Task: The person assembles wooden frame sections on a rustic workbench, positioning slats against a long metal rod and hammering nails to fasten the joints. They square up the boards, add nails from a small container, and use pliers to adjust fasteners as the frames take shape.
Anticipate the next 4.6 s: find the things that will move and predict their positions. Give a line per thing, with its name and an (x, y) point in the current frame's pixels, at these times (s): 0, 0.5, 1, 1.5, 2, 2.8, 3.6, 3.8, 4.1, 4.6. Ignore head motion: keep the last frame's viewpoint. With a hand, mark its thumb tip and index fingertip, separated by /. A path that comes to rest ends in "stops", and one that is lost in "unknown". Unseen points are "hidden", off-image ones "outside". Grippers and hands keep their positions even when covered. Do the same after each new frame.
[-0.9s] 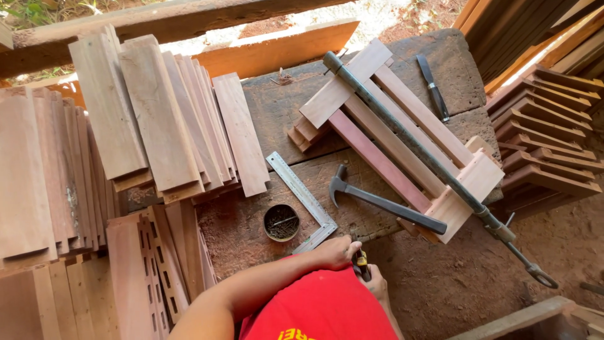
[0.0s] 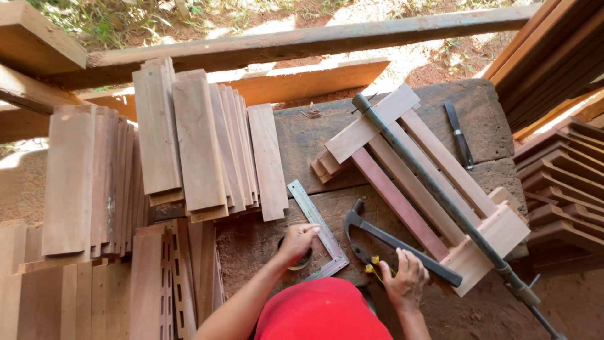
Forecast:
claw hammer with dark handle: (392, 242) (384, 244) (368, 250) (365, 245) (386, 249) (390, 228) (374, 171) (387, 167) (389, 177) (388, 182)
small metal nail: (311, 229) (308, 201) (330, 160) (340, 154) (350, 148) (352, 150) (355, 148) hidden hidden hidden
left hand: (317, 231)/(320, 228) (310, 201)/(311, 194) (334, 158)/(332, 153) (343, 144)/(345, 145) (353, 146)/(354, 151) (355, 149)/(354, 150) (354, 150)/(354, 151) (341, 142)/(347, 135) (342, 132)/(341, 129) (341, 134)/(340, 132)
right hand: (381, 266)/(401, 250) (402, 257)/(404, 248) (381, 284)/(388, 269) (379, 281)/(384, 265) (386, 287)/(391, 276) (386, 266)/(395, 254) (374, 194)/(378, 197) (382, 192)/(385, 190) (382, 203)/(384, 206) (379, 204)/(383, 204)

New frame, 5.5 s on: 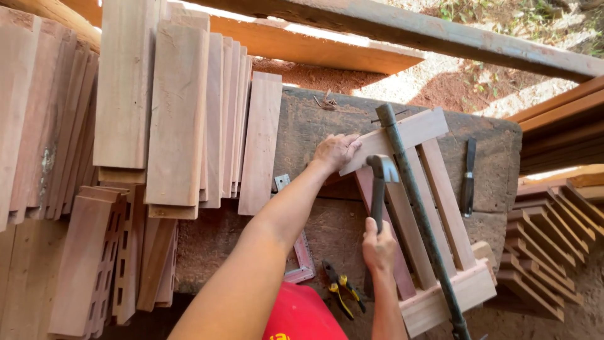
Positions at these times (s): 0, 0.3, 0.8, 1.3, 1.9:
claw hammer with dark handle: (378, 198) (373, 198) (371, 201) (358, 263) (352, 273)
yellow and black pliers: (338, 284) (338, 284) (338, 284) (338, 284) (343, 298)
left hand: (358, 141)/(360, 138) (356, 142)/(358, 139) (357, 141)/(358, 139) (349, 165)/(350, 158) (276, 269)/(275, 268)
right hand: (369, 221)/(369, 226) (367, 221)/(370, 227) (363, 223)/(366, 233) (354, 292)/(365, 285) (339, 310)/(343, 302)

